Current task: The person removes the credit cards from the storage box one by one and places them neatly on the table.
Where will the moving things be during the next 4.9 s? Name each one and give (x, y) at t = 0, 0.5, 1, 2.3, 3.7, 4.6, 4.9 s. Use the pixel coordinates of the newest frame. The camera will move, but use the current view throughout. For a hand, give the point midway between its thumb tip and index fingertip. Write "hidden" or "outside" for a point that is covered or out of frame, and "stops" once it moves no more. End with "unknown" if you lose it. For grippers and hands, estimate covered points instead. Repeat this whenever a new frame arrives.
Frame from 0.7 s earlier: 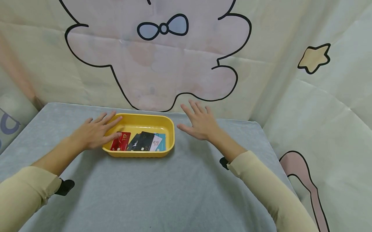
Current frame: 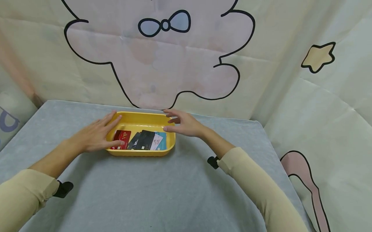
right hand: (164, 120) (160, 126) (154, 127) (145, 130) (140, 132) (140, 133) (141, 135)

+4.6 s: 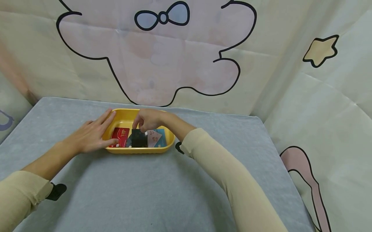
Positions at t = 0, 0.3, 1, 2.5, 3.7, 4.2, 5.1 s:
black credit card: (139, 139) (139, 138) (148, 137) (185, 111) (189, 123) stops
right hand: (138, 131) (139, 133) (147, 128) (195, 107) (198, 121) (197, 120) (173, 106)

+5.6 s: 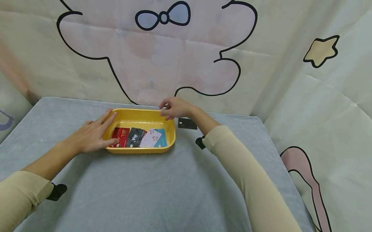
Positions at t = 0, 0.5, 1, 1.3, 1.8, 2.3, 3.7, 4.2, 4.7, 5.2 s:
pale pink credit card: (151, 139) (151, 139) (151, 139) (150, 139) (150, 139) (150, 138) (157, 134) (166, 123) (179, 111) (196, 109)
right hand: (161, 112) (153, 122) (151, 127) (149, 128) (148, 130) (149, 128) (159, 127) (169, 114) (185, 103) (204, 104)

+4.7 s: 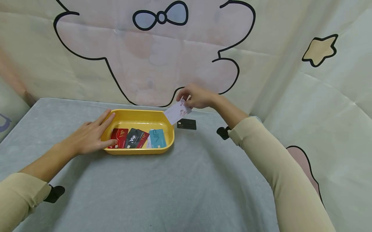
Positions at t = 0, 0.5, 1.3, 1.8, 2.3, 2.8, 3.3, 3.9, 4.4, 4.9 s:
pale pink credit card: (177, 111) (195, 109) (206, 119) (208, 123) stops
right hand: (183, 104) (203, 104) (214, 115) (217, 120) (215, 121) (216, 120) (209, 113) (176, 106) (160, 117) (154, 127)

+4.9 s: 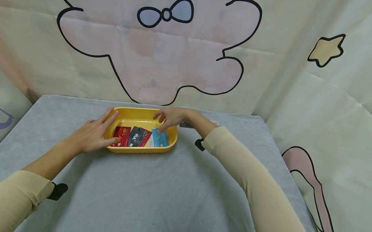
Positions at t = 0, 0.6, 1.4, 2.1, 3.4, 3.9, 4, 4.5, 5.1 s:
right hand: (157, 126) (155, 129) (154, 134) (154, 135) (154, 132) (153, 131) (152, 131) (155, 132) (156, 130)

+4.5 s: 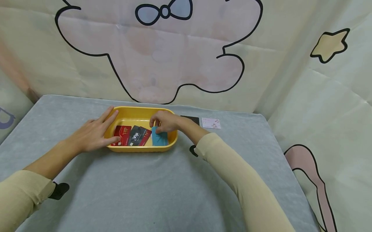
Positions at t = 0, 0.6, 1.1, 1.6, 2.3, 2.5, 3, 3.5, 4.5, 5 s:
light blue VIP card: (160, 137) (160, 136) (159, 135) (160, 129) (179, 110) (185, 110) (193, 119) (191, 128) (191, 134) (190, 134)
right hand: (155, 131) (155, 129) (155, 125) (160, 120) (186, 101) (194, 101) (203, 112) (201, 123) (201, 132) (201, 129)

